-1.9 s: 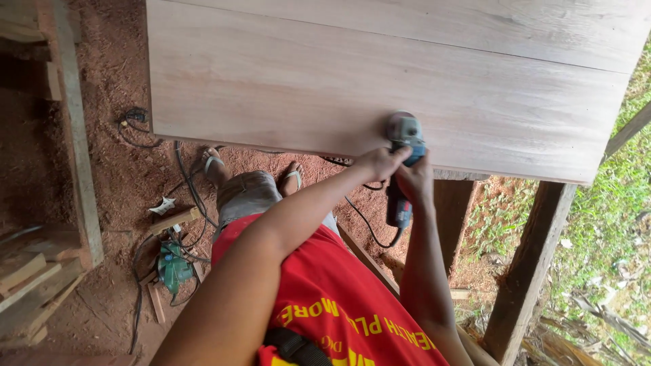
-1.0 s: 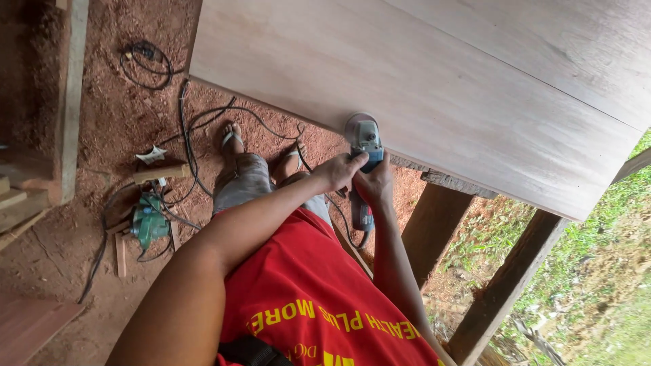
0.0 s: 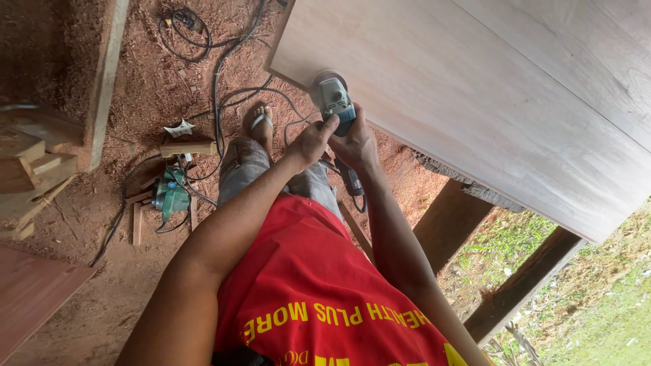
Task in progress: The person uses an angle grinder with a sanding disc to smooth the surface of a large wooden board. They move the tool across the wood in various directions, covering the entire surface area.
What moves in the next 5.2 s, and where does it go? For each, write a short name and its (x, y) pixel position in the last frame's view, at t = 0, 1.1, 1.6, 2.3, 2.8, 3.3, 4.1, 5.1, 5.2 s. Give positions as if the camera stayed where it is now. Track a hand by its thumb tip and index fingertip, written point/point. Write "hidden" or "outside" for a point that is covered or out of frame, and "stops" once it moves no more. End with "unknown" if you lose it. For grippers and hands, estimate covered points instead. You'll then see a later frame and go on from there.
blue corded angle grinder with sanding disc: (341, 127) (402, 165) (436, 180) (506, 214) (554, 231) (608, 267) (473, 201) (386, 156) (380, 151)
left hand: (336, 117)/(339, 128) (400, 148)/(391, 157) (434, 166)/(424, 184) (517, 204)/(492, 208) (504, 213)/(467, 218) (442, 197)/(421, 203) (448, 188)/(416, 200) (382, 144)/(374, 169) (374, 140)/(368, 166)
right hand: (325, 128)/(347, 103) (393, 165)/(417, 143) (433, 183)/(457, 161) (502, 211)/(522, 199) (546, 225)/(560, 220) (613, 253)/(619, 249) (462, 190)/(480, 181) (373, 151)/(391, 140) (366, 148)/(384, 136)

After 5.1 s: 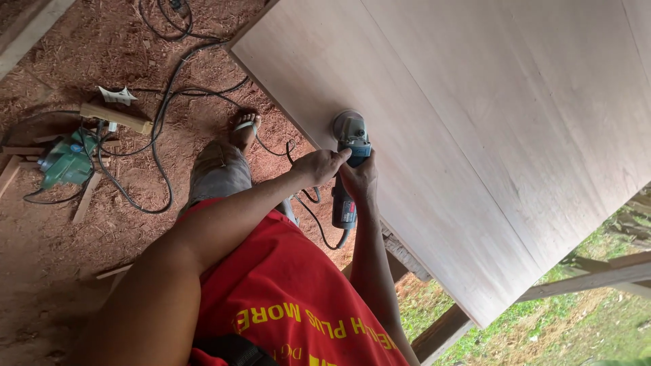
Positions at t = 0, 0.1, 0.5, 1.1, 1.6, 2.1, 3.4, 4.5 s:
blue corded angle grinder with sanding disc: (349, 166) (344, 159) (330, 141) (303, 110) (300, 98) (350, 142) (450, 262) (413, 175)
left hand: (349, 152)/(332, 176) (343, 145)/(328, 171) (324, 127)/(315, 155) (292, 95)/(290, 127) (287, 78)/(282, 113) (351, 128)/(334, 148) (378, 184)/(353, 193) (308, 130)/(299, 138)
right hand: (339, 156)/(358, 153) (333, 151)/(352, 146) (315, 134)/(336, 124) (285, 101)/(308, 86) (280, 88)/(306, 73) (340, 130)/(359, 127) (453, 249)/(461, 248) (406, 161)/(423, 159)

